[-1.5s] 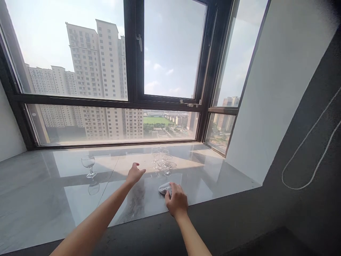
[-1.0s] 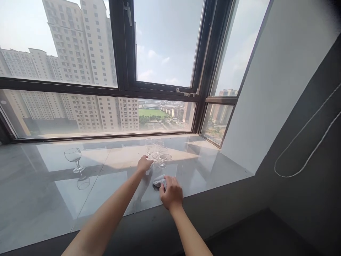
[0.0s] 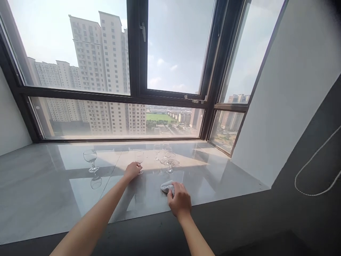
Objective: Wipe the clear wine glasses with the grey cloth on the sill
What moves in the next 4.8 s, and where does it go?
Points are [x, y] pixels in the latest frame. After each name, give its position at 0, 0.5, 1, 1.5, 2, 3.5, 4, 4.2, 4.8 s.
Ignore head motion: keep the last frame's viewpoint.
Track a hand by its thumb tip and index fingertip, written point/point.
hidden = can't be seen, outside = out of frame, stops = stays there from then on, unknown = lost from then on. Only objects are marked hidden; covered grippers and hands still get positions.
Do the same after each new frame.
clear wine glass: [139, 161] [88, 169] [83, 168] stops
clear wine glass: [170, 163] [170, 163] [170, 163] [170, 163] [170, 163] [168, 166] [139, 171] [102, 174] [71, 178]
left hand: [141, 168]/[141, 170] [93, 176]/[93, 177] [91, 173]/[88, 178] [91, 173]/[87, 178] [91, 173]/[83, 174] [170, 172]/[169, 170] [140, 177]/[140, 179] [106, 181]/[105, 184] [80, 182]/[77, 188]

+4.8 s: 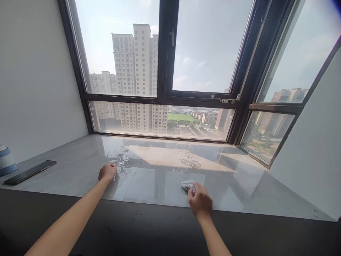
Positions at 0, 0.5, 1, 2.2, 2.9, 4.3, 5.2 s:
grey cloth: [188, 186] [187, 186] [173, 186] stops
clear wine glass: hidden hidden [177, 156] [142, 152] [133, 153] [133, 156] hidden
clear wine glass: hidden hidden hidden [174, 154] [174, 154] [170, 154] [128, 157]
left hand: [118, 165]/[116, 169] [116, 175]/[114, 178] [116, 178]/[115, 184] [114, 180]/[114, 186] stops
right hand: [193, 188]/[192, 185] [193, 188]/[193, 185] [190, 174]/[195, 169] [142, 148]/[147, 140] [133, 148]/[137, 142] [167, 147]/[169, 141] [127, 155]/[128, 146]

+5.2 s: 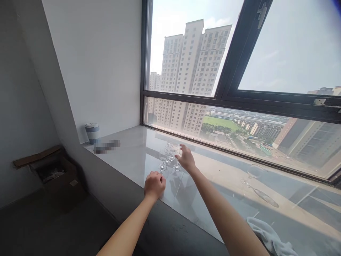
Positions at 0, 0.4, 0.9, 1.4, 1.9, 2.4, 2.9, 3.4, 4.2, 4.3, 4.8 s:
grey cloth: [269, 236] [269, 236] [269, 236] [269, 236] [269, 236] [269, 236] [269, 236] [269, 236] [259, 223] [256, 223] outside
clear wine glass: [251, 176] [251, 176] [255, 177] [250, 176] [192, 161] [174, 162] [174, 162] [173, 165] stops
right hand: [177, 155]/[179, 145] [180, 151]/[184, 143] [246, 160]/[257, 157] [245, 167]/[252, 159] [191, 161]/[195, 151] [173, 161]/[177, 148] [172, 158]/[180, 148] [228, 191]/[230, 179] [259, 226]/[259, 206] [258, 225]/[253, 201] outside/[242, 255]

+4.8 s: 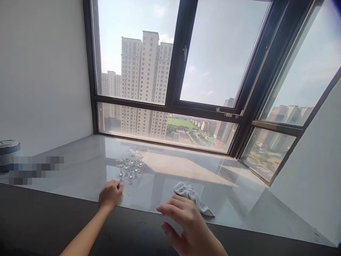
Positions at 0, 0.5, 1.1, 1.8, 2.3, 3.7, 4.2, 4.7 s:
grey cloth: [191, 196] [191, 196] [186, 192] [180, 189] [180, 189] [187, 185] [143, 173] [142, 174]
clear wine glass: [131, 171] [131, 171] [131, 171] [131, 171] [132, 169] [147, 181] [144, 179] [144, 180]
left hand: [120, 184]/[119, 190] [120, 184]/[120, 189] [121, 184]/[120, 188] [123, 183]/[124, 183] [136, 173]/[131, 173] [146, 188]/[145, 190] [145, 190]/[146, 189] [145, 190]/[147, 186]
right hand: [164, 222]/[157, 211] [143, 250]/[133, 235] [186, 189]/[199, 187] [186, 192]/[189, 177] [185, 192]/[188, 177] [188, 185]/[194, 174] [149, 179]/[148, 158] [144, 173]/[149, 157]

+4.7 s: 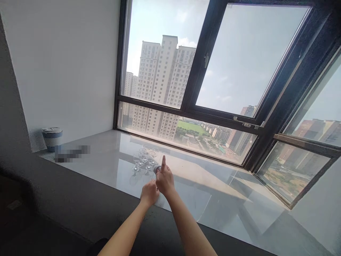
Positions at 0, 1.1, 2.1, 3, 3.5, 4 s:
grey cloth: [158, 170] [158, 170] [165, 182] [167, 188] [169, 189] [168, 199]
clear wine glass: [158, 176] [157, 175] [158, 180] [159, 184] [168, 184] [176, 184]
left hand: [158, 186]/[159, 182] [157, 184]/[157, 186] [157, 181]/[157, 185] [157, 180]/[156, 184] [167, 180]/[164, 186] [169, 173]/[166, 179]
right hand: [160, 170]/[165, 156] [159, 172]/[160, 156] [166, 179]/[172, 171] [166, 192]/[173, 177] [170, 189]/[179, 178] [169, 187]/[185, 174]

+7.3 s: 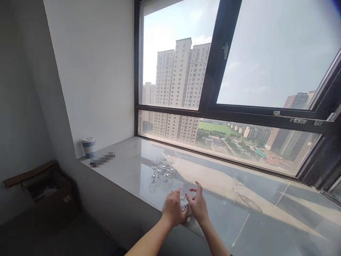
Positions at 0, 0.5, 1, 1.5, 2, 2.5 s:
grey cloth: [185, 209] [186, 207] [179, 204] [182, 202] stops
clear wine glass: [154, 171] [154, 171] [151, 170] [158, 180] [166, 190] [168, 191]
left hand: [186, 207]/[183, 190] [185, 219]/[187, 191] [157, 174]/[151, 169] [161, 183]/[160, 186] [168, 198]/[168, 193] [169, 198]/[168, 196]
right hand: [189, 193]/[196, 182] [187, 207]/[193, 191] [190, 205]/[194, 192] [190, 209]/[193, 192] [195, 210]/[196, 194] [194, 210]/[194, 196]

